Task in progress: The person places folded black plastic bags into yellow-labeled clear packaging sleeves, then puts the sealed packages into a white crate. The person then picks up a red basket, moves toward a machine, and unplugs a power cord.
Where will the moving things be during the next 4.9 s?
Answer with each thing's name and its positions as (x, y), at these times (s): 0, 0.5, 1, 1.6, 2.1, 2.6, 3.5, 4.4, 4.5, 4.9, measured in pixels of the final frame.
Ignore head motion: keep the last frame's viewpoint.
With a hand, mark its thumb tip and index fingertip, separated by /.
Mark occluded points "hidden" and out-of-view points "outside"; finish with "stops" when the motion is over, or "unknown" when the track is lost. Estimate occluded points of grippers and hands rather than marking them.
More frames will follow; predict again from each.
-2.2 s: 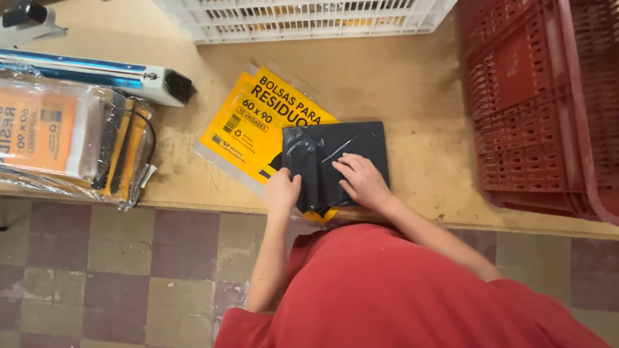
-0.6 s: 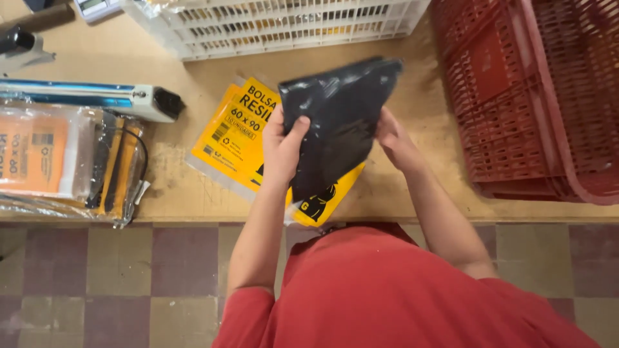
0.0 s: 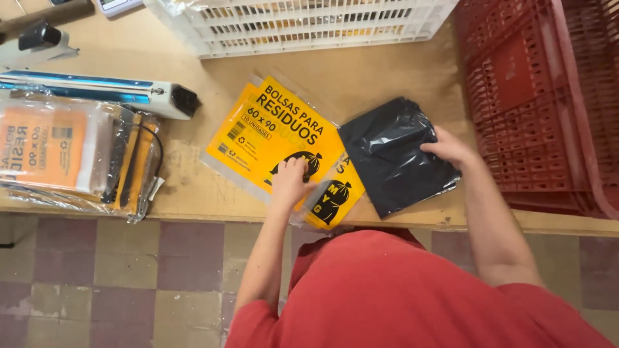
folded black plastic bags: (397, 157) (394, 170) (387, 182) (383, 181) (356, 183) (334, 189) (341, 201) hidden hidden hidden
yellow-labeled packaging sleeve: (277, 135) (280, 123) (282, 112) (276, 117) (273, 122) (289, 111) (361, 146) outside outside outside
left hand: (316, 180)/(306, 172) (314, 160)/(308, 158) (313, 144)/(310, 145) (314, 148)/(311, 146) (322, 149)/(313, 140) (299, 170)/(283, 161) (343, 220)/(323, 172) (267, 19)/(268, 8) (279, 81)/(277, 73) (311, 198)/(292, 167)
right hand: (413, 149)/(416, 134) (413, 164)/(414, 150) (409, 173)/(408, 156) (405, 173)/(405, 160) (371, 169)/(369, 158) (356, 121)/(365, 125) (369, 187)/(377, 197) (366, 161)/(364, 150) (364, 167)/(363, 150) (351, 175)/(348, 154)

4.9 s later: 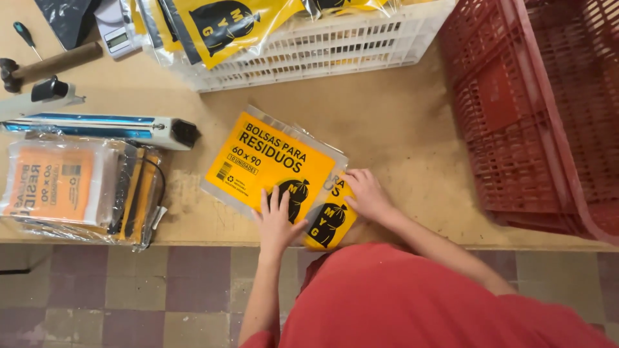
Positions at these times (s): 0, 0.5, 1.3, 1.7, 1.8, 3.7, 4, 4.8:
red plastic basket: (544, 116) (544, 116) (544, 116) (544, 116) (545, 99) (361, 194) outside outside
left hand: (307, 223)/(287, 193) (310, 224)/(299, 204) (378, 218)/(376, 202) (483, 149)/(478, 120) (512, 118)/(493, 92) outside outside outside
right hand: (347, 198)/(342, 177) (463, 171)/(480, 147) outside outside outside (492, 266)/(494, 254) (380, 332)/(388, 330) unknown

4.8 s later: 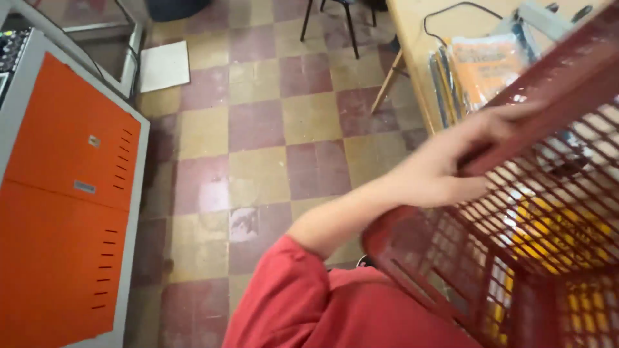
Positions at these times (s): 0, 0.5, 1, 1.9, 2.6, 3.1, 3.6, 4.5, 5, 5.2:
stack of yellow-labeled sleeves: (556, 237) (556, 237) (556, 237) (567, 262) (551, 257) (472, 191) outside outside outside hidden
red plastic basket: (527, 232) outside outside outside outside outside outside stops
left hand: (490, 182)/(512, 148) outside outside (536, 303)/(541, 299) (499, 256)/(490, 260) (490, 204)/(476, 191) outside outside outside outside

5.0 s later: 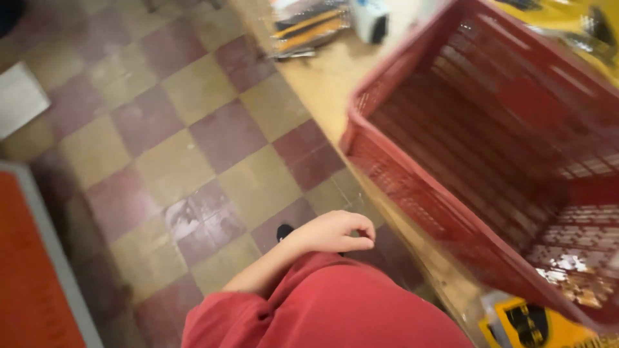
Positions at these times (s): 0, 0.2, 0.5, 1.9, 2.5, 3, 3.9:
left hand: (373, 246)/(372, 243) (352, 234)/(353, 232) (282, 229)/(285, 224) outside outside outside outside

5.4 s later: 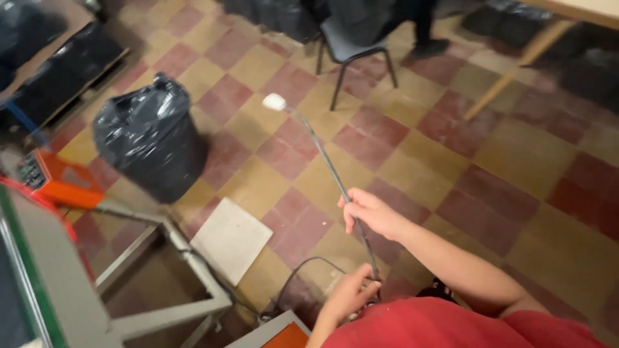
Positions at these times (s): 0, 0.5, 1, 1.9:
black power cord with white socket: (339, 184) (542, 167) outside outside
left hand: (376, 279)/(372, 277) (476, 125)/(490, 131) outside outside
right hand: (350, 211)/(342, 210) (505, 252)/(499, 250) outside outside

